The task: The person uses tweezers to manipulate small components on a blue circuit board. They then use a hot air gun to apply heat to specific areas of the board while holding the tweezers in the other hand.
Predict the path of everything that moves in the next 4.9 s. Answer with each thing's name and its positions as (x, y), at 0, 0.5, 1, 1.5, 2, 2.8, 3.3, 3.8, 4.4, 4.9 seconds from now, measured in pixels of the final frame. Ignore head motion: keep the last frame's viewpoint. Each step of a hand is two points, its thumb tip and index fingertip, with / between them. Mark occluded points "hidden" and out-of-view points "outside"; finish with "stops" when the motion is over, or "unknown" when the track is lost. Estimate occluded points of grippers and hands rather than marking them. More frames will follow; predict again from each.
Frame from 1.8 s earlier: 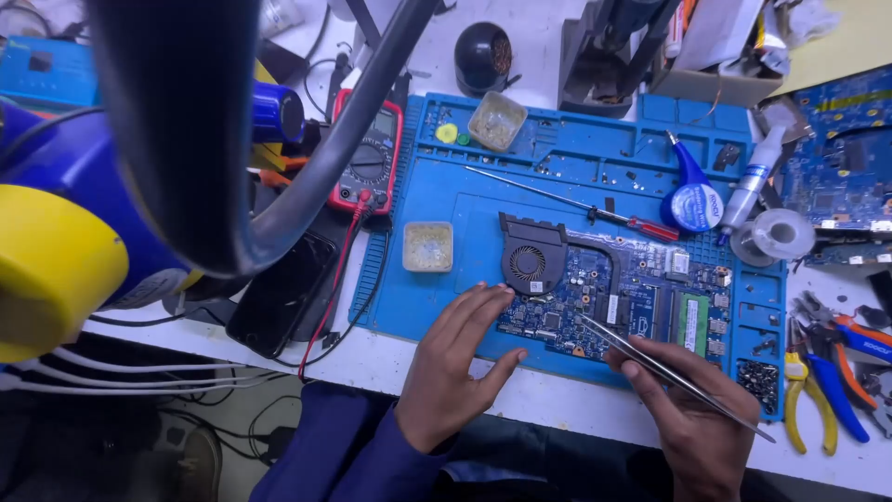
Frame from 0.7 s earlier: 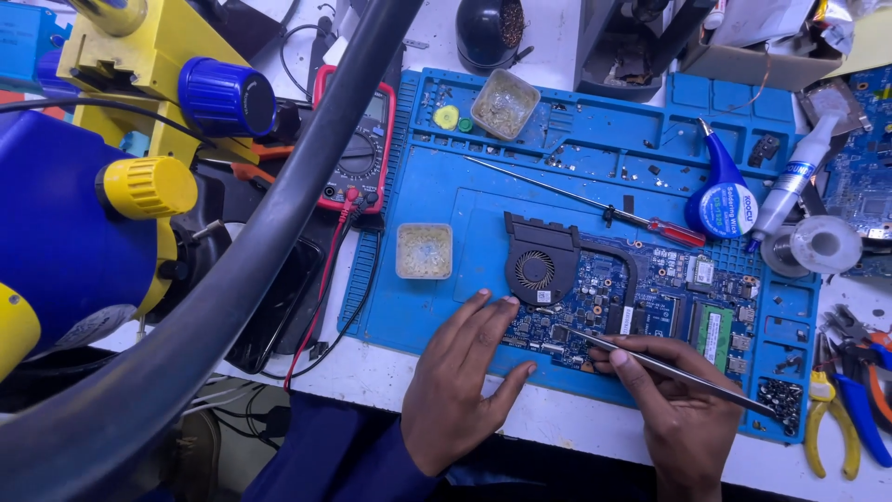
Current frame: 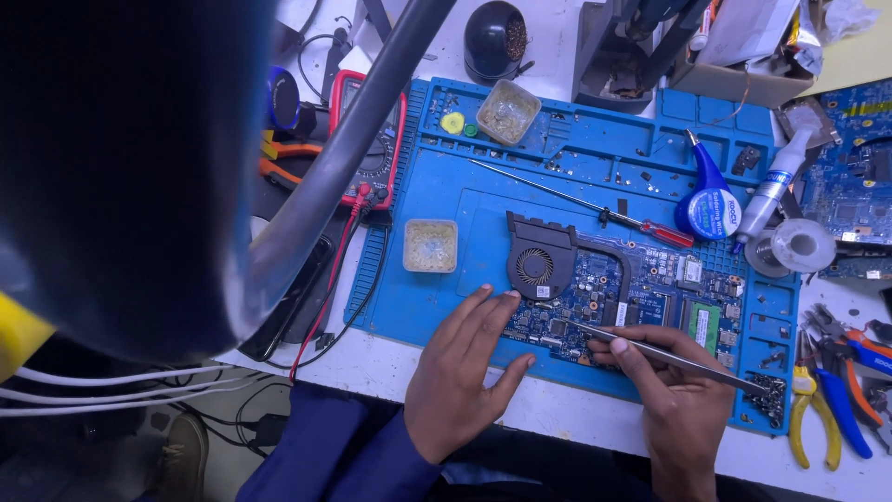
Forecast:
metal tweezers: (666, 357) (667, 356) (661, 352) (660, 356) (687, 365) (653, 364) (658, 365) (607, 429) (589, 427) (595, 428)
right hand: (613, 339)/(612, 326) (616, 339)/(617, 328) (605, 343)/(608, 325) (610, 344)/(611, 331) (640, 354)/(633, 337) (610, 353)/(604, 333) (616, 351)/(608, 332) (581, 393)/(579, 379) (564, 390)/(565, 380) (566, 388)/(568, 378)

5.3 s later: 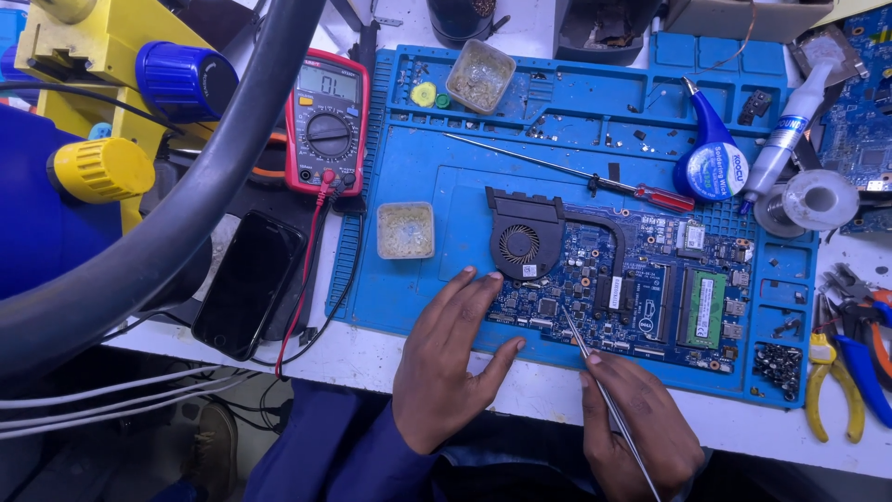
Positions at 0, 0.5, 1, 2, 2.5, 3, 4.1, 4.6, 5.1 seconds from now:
metal tweezers: (610, 406) (611, 404) (619, 402) (633, 403) (558, 416) (557, 417) (558, 417) (633, 408) (617, 413)
right hand: (585, 372)/(588, 359) (582, 370)/(583, 357) (584, 371)/(587, 354) (599, 375)/(601, 357) (541, 378)/(540, 366) (540, 376)/(539, 366) (541, 376)/(540, 364) (598, 362)/(601, 346) (585, 371)/(581, 361)

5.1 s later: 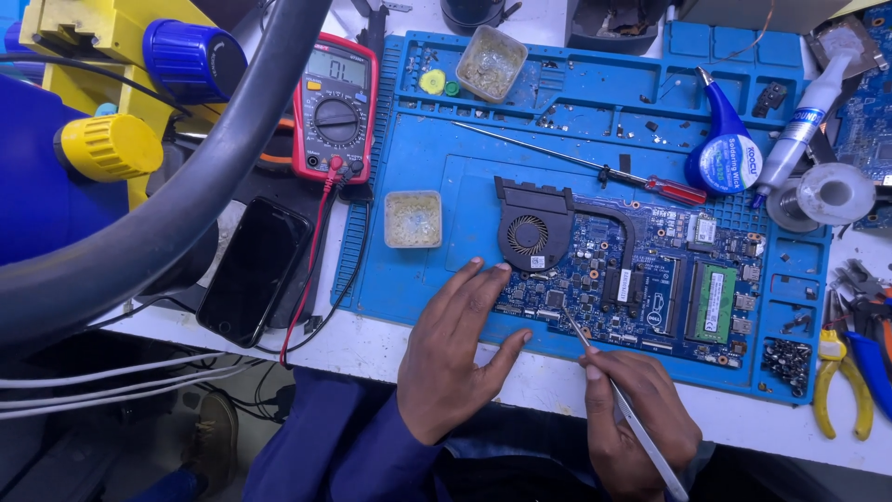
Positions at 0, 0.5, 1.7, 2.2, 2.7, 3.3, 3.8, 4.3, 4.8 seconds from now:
metal tweezers: (624, 407) (624, 406) (648, 381) (681, 331) (674, 326) (750, 338) (783, 330) (765, 338) (707, 343)
blue circuit board with black fan: (627, 269) (627, 269) (627, 269) (627, 269) (627, 269) (627, 269) (628, 269) (607, 273) (593, 271)
left hand: (526, 332)/(509, 273) (528, 332)/(511, 273) (524, 334)/(505, 273) (524, 334)/(505, 272) (524, 333)/(505, 272) (522, 332)/(500, 270) (542, 308)/(508, 229) (507, 315)/(486, 244) (498, 314)/(473, 247)
right hand: (592, 365)/(588, 355) (594, 365)/(592, 354) (609, 350)/(620, 325) (630, 312)/(631, 296) (623, 307)/(624, 292) (699, 301)/(713, 292) (754, 301)/(769, 302) (737, 318)/(739, 309) (653, 329)/(660, 306)

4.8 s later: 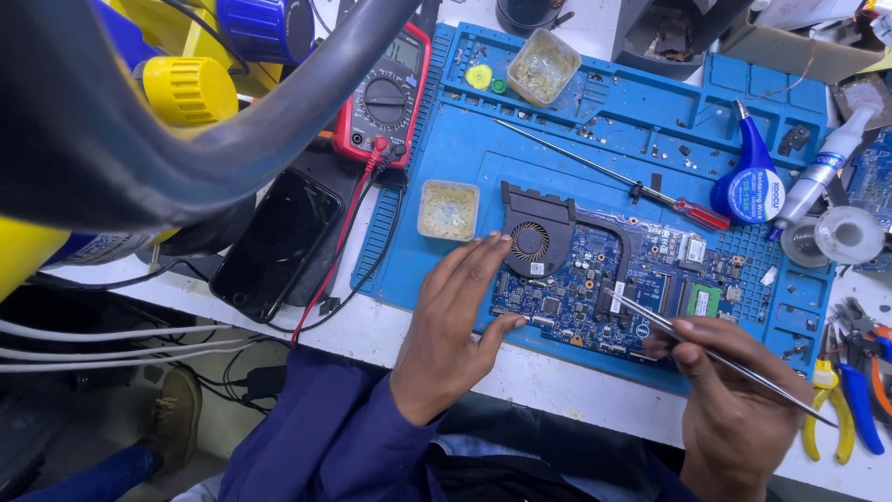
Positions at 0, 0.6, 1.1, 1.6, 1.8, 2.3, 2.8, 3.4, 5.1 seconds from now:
metal tweezers: (728, 361) (670, 337) (667, 341) (663, 342) (661, 343) (663, 344) (658, 344) (656, 345) (678, 371)
left hand: (522, 314)/(508, 245) (521, 313)/(505, 242) (521, 311)/(507, 242) (522, 311)/(506, 241) (521, 310)/(506, 241) (522, 311)/(507, 240) (523, 312)/(507, 240) (522, 312)/(506, 239) outside
right hand: (675, 343)/(683, 321) (616, 326)/(626, 304) (604, 332)/(619, 313) (604, 330)/(615, 315) (603, 331)/(612, 316) (605, 332)/(614, 320) (602, 332)/(611, 317) (599, 332)/(609, 320) (629, 342)/(639, 330)

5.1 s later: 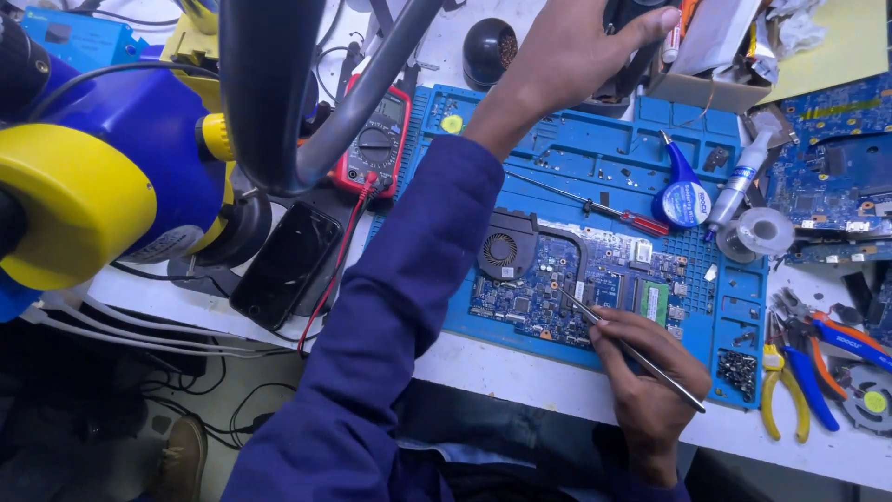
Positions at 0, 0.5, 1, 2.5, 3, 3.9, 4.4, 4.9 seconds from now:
hot air gun with black ribbed hose: (631, 25) (642, 22) (652, 18) (567, 186) (524, 179) (485, 177) (498, 184) (498, 185)
right hand: (591, 331)/(597, 318) (588, 329)/(593, 316) (588, 326)/(593, 314) (594, 331)/(624, 329) (595, 328)/(629, 330) (601, 324)/(629, 329) (599, 322)/(628, 320) (595, 321)/(629, 318)

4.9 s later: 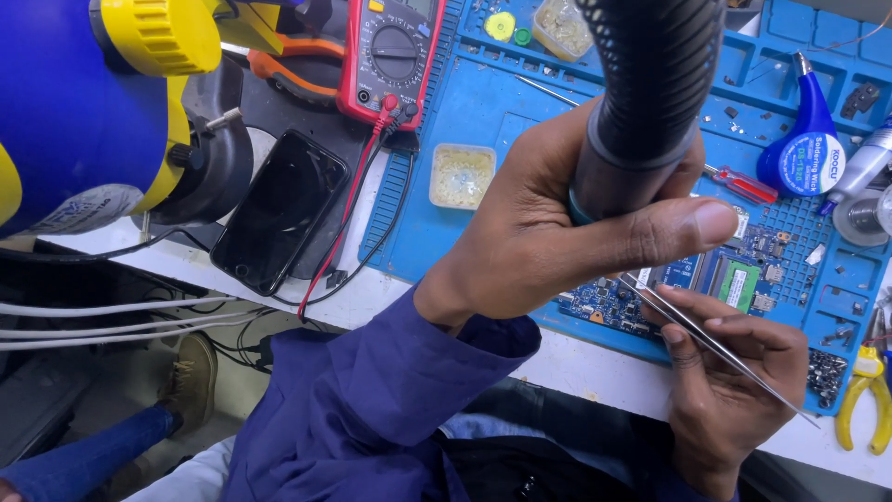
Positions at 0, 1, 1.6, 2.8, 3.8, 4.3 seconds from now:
metal tweezers: (715, 347) (720, 352) (721, 353) (835, 286) (744, 318) (751, 321)
hot air gun with black ribbed hose: (627, 167) (656, 172) (659, 177) (649, 182) (661, 188) (672, 191)
left hand: (719, 221)/(653, 214) (750, 241)/(665, 219) (753, 253)/(702, 220) (750, 252)/(678, 227) (722, 257)/(687, 224) (718, 268)/(691, 230)
right hand: (666, 320)/(719, 327) (671, 325)/(722, 334) (665, 323)/(715, 329) (798, 283)/(812, 245) (667, 306)/(678, 307) (666, 303)/(674, 306)

